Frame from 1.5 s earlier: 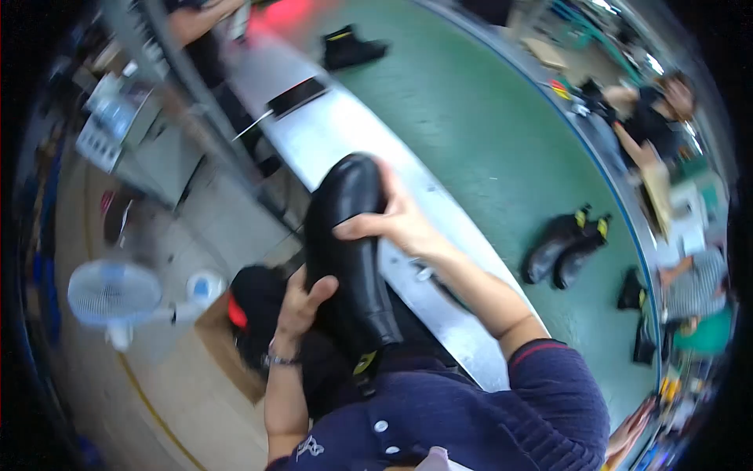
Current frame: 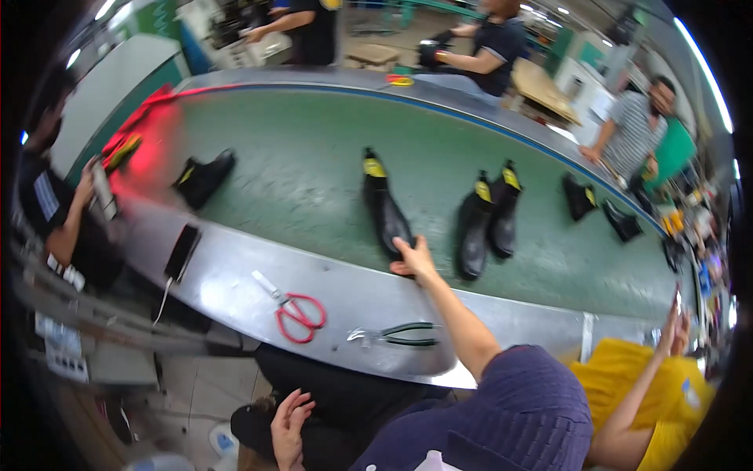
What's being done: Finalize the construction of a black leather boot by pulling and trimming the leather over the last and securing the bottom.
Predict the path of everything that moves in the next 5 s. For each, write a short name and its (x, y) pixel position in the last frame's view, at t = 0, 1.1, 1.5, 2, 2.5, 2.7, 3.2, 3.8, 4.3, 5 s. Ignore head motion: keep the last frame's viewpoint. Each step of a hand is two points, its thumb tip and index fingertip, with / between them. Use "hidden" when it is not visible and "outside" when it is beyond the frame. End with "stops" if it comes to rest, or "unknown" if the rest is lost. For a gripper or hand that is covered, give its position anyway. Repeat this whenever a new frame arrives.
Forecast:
black leather boot with yellow last: (386, 206) (374, 237) stops
black leather boot with white insole: (205, 179) (205, 179) (205, 179) (212, 177) (230, 194) (250, 228) (295, 388) (281, 452) (290, 432) (293, 429)
green-handled lasting pliers: (392, 336) (392, 336) (392, 336) (392, 336) (392, 336) (392, 336) (392, 336) (381, 333) (394, 322) (279, 412)
thin black tie string: hidden hidden hidden hidden hidden hidden hidden (283, 470) (246, 425) (254, 426)
left hand: (299, 409)/(297, 393) (227, 467)/(243, 461) (273, 433)/(251, 429) (283, 420)/(256, 417) (273, 427)/(251, 426) (255, 418)/(226, 416) (347, 419)/(260, 373) (293, 470)/(286, 452) (253, 426)/(267, 410) (236, 414)/(228, 408)
right hand: (394, 240)/(415, 236) (309, 222)/(308, 209) (211, 212)/(207, 204) (191, 198)/(193, 183) (212, 163)/(223, 161) (210, 181)/(226, 183) (229, 364)/(246, 362) (374, 338)/(358, 314) (383, 323)/(375, 324) (270, 425)/(261, 397)

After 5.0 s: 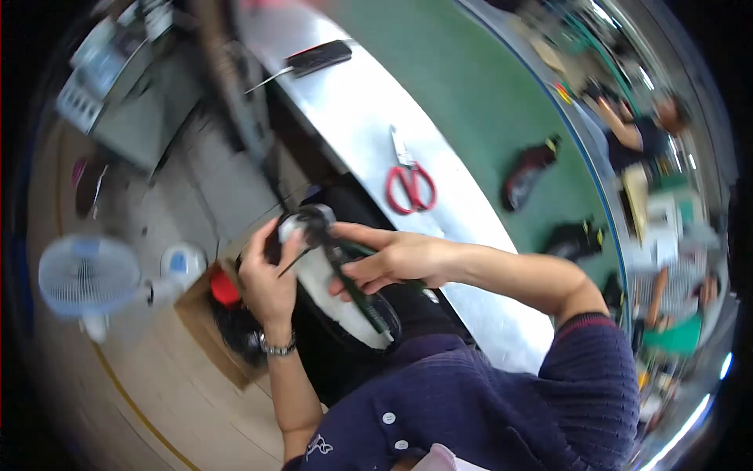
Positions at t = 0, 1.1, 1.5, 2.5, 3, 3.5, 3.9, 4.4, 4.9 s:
black leather boot with white insole: (339, 288) (308, 305) (316, 306) (316, 299) (323, 296) (337, 300) (351, 296) (356, 301) (355, 328)
green-handled lasting pliers: (344, 261) (353, 240) (351, 222) (318, 218) (298, 194) (370, 201) (393, 265) (399, 274) (405, 286)
thin black tie string: (295, 260) (313, 258) (319, 259) (315, 255) (309, 252) (324, 269) hidden hidden hidden
left hand: (290, 234)/(276, 223) (288, 238)/(281, 223) (298, 258)/(289, 230) (291, 256)/(287, 234) (308, 268)/(263, 243) (361, 313)/(319, 269) (367, 326)/(313, 269) (367, 337)/(319, 279) (346, 288)/(325, 265)
right hand: (347, 269)/(336, 233) (350, 263)/(328, 220) (372, 249)/(341, 211) (344, 238)/(299, 194) (323, 229)/(287, 173) (376, 270)/(351, 212) (387, 332)/(368, 274) (398, 339)/(376, 291) (406, 325)/(396, 267)

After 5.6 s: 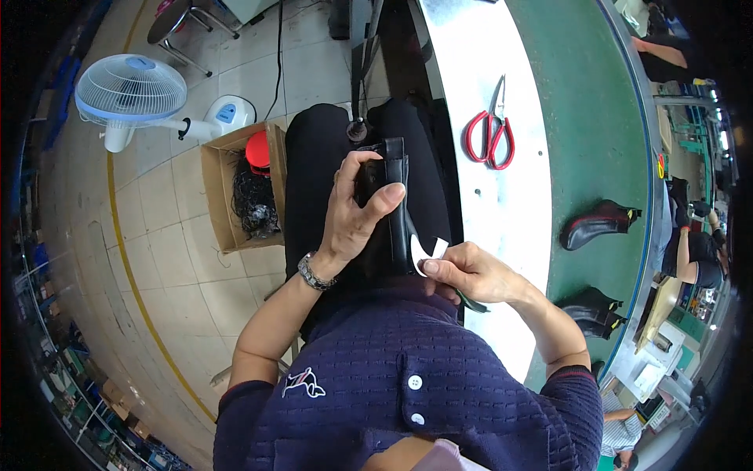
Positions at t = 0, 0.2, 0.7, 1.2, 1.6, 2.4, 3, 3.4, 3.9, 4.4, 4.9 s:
black leather boot with white insole: (389, 218) (388, 224) (379, 216) (382, 225) (385, 198) (333, 182) (360, 176) (371, 178) stops
green-handled lasting pliers: (435, 261) (426, 264) (421, 261) (426, 260) (431, 246) (522, 236) stops
red-handled scissors: (492, 130) (492, 130) (492, 130) (492, 130) (492, 130) (492, 130) (484, 124) (501, 147) (401, 231) (408, 220) (478, 214)
thin black tie string: hidden hidden hidden hidden hidden (317, 163) (345, 127) (358, 126) (359, 134) (351, 122) (369, 124)
left hand: (400, 190)/(381, 168) (399, 193)/(381, 174) (385, 185)/(373, 167) (390, 195)/(376, 176) (375, 176)/(374, 141) (326, 194)/(332, 180) (360, 156)/(367, 150) (360, 175)/(334, 160) (361, 182)/(340, 160) (359, 177)/(340, 155) (365, 133)/(348, 111)
right hand: (424, 265)/(429, 291) (416, 279)/(447, 295) (409, 275)/(432, 284) (410, 267)/(446, 286) (411, 238)/(426, 278) (510, 230)/(516, 220) (471, 144)/(496, 131) (491, 165)/(481, 158) (448, 244)/(393, 258) (436, 196)/(413, 258) (460, 215)/(459, 238)

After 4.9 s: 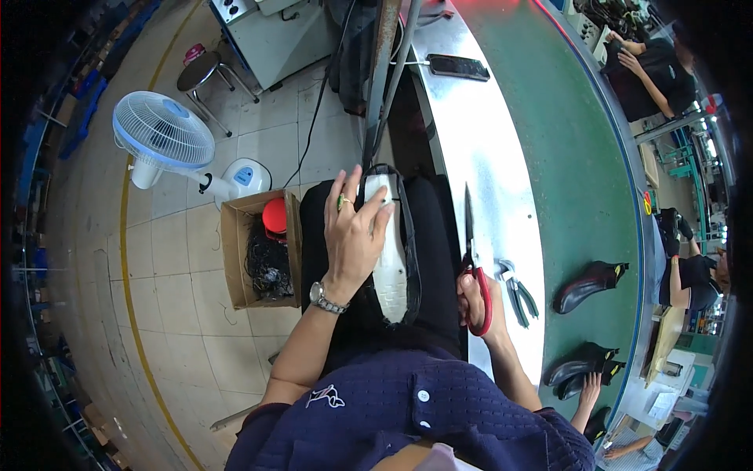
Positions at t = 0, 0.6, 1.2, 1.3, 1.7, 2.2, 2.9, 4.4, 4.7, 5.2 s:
black leather boot with white insole: (389, 247) (386, 251) (386, 251) (386, 251) (404, 246) (421, 189) (418, 189) (428, 190) stops
green-handled lasting pliers: (516, 290) (516, 290) (510, 276) (513, 279) (510, 285) (512, 306) (490, 202) (482, 172) (484, 173) (469, 163)
red-handled scissors: (474, 271) (492, 200) (485, 196) stops
thin black tie string: (388, 201) (348, 219) (225, 247) hidden hidden hidden hidden hidden hidden hidden
left hand: (385, 208)/(372, 189) (328, 236)/(325, 227) (236, 248)/(222, 247) (244, 247)/(227, 247) (425, 253)/(433, 223) (452, 173)/(452, 160) (440, 214)/(432, 147) (443, 206)/(444, 167) stops
right hand: (460, 274)/(460, 295) (485, 214)/(499, 207) (509, 265)/(525, 252) (505, 278)/(522, 262) (503, 293)/(519, 272) (516, 293)/(508, 285) (483, 211)/(468, 172) (480, 180)/(481, 149) (479, 187)/(480, 155) (472, 186)/(468, 146)

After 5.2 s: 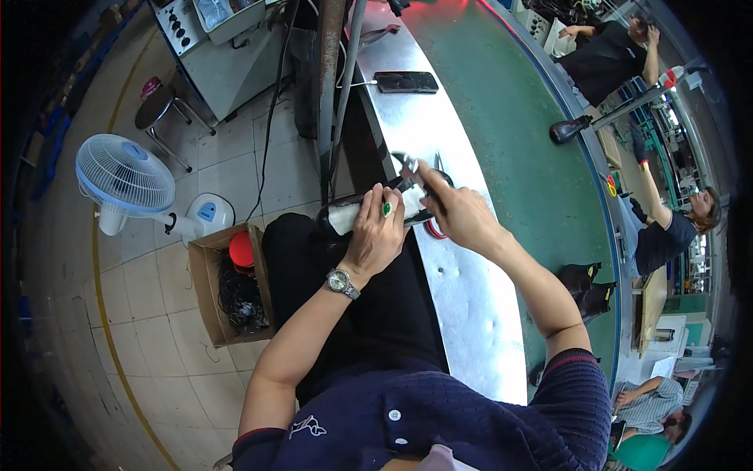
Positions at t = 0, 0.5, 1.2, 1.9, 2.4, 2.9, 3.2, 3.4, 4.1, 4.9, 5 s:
black leather boot with white insole: (386, 208) (388, 206) (389, 204) (380, 206) (373, 206) (378, 221) (350, 271) (337, 267) (357, 273) stops
green-handled lasting pliers: (421, 183) (411, 192) (390, 180) (375, 192) (366, 190) (406, 196) (396, 259) (369, 270) (354, 290) (330, 227) (327, 223)
left hand: (401, 225)/(397, 189) (385, 231)/(374, 187) (382, 225)/(374, 194) (357, 237)/(348, 197) (356, 234)/(344, 195) (359, 254)/(324, 192) (346, 289)/(314, 260) (305, 271)/(295, 283) (310, 275)/(325, 252) (334, 263)/(340, 246) (334, 263)/(340, 249)
right hand: (427, 204)/(419, 164) (421, 213)/(415, 173) (404, 214)/(394, 167) (392, 216)/(382, 170) (376, 222)/(372, 176) (417, 212)/(410, 176) (398, 281)/(391, 242) (379, 293)/(362, 252) (378, 308)/(345, 272) (354, 240)/(319, 205) (353, 244)/(321, 209)

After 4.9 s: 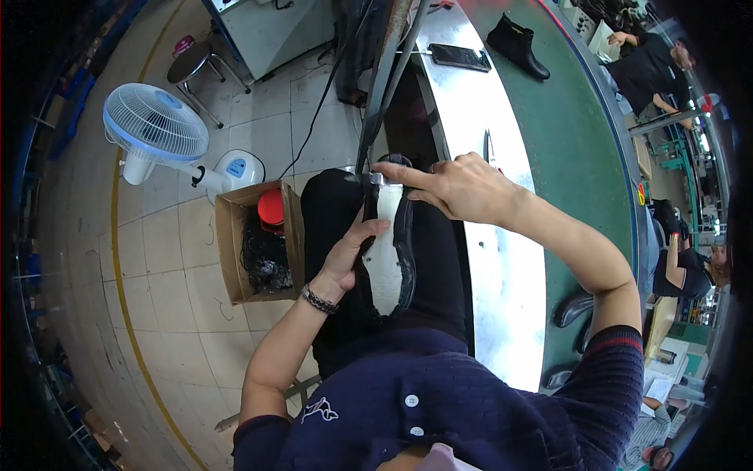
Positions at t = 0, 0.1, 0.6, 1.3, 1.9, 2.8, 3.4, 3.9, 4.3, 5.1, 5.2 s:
black leather boot with white insole: (387, 238) (390, 238) (385, 237) (387, 238) (389, 235) (389, 233) (392, 233) (396, 230) (374, 232) (370, 239) (366, 240)
green-handled lasting pliers: (388, 183) (386, 178) (380, 202) (374, 227) (415, 259) (366, 257) (357, 278) (409, 277) (419, 249) (438, 198) (444, 196)
left hand: (384, 222)/(388, 206) (384, 222)/(389, 209) (386, 231)/(383, 202) (382, 248)/(385, 220) (350, 241)/(380, 227) (384, 267)/(380, 232) (380, 270)/(365, 238) (384, 286)/(379, 240) (378, 297)/(373, 259) (367, 212)/(379, 212) (367, 217)/(376, 214)
right hand: (411, 199)/(380, 158) (410, 203)/(382, 162) (408, 219)/(377, 181) (403, 244)/(371, 198) (437, 253)/(376, 270) (401, 259)/(353, 230) (405, 272)/(353, 249) (426, 285)/(367, 286) (393, 277)/(348, 235) (438, 219)/(433, 186) (455, 221)/(440, 207)

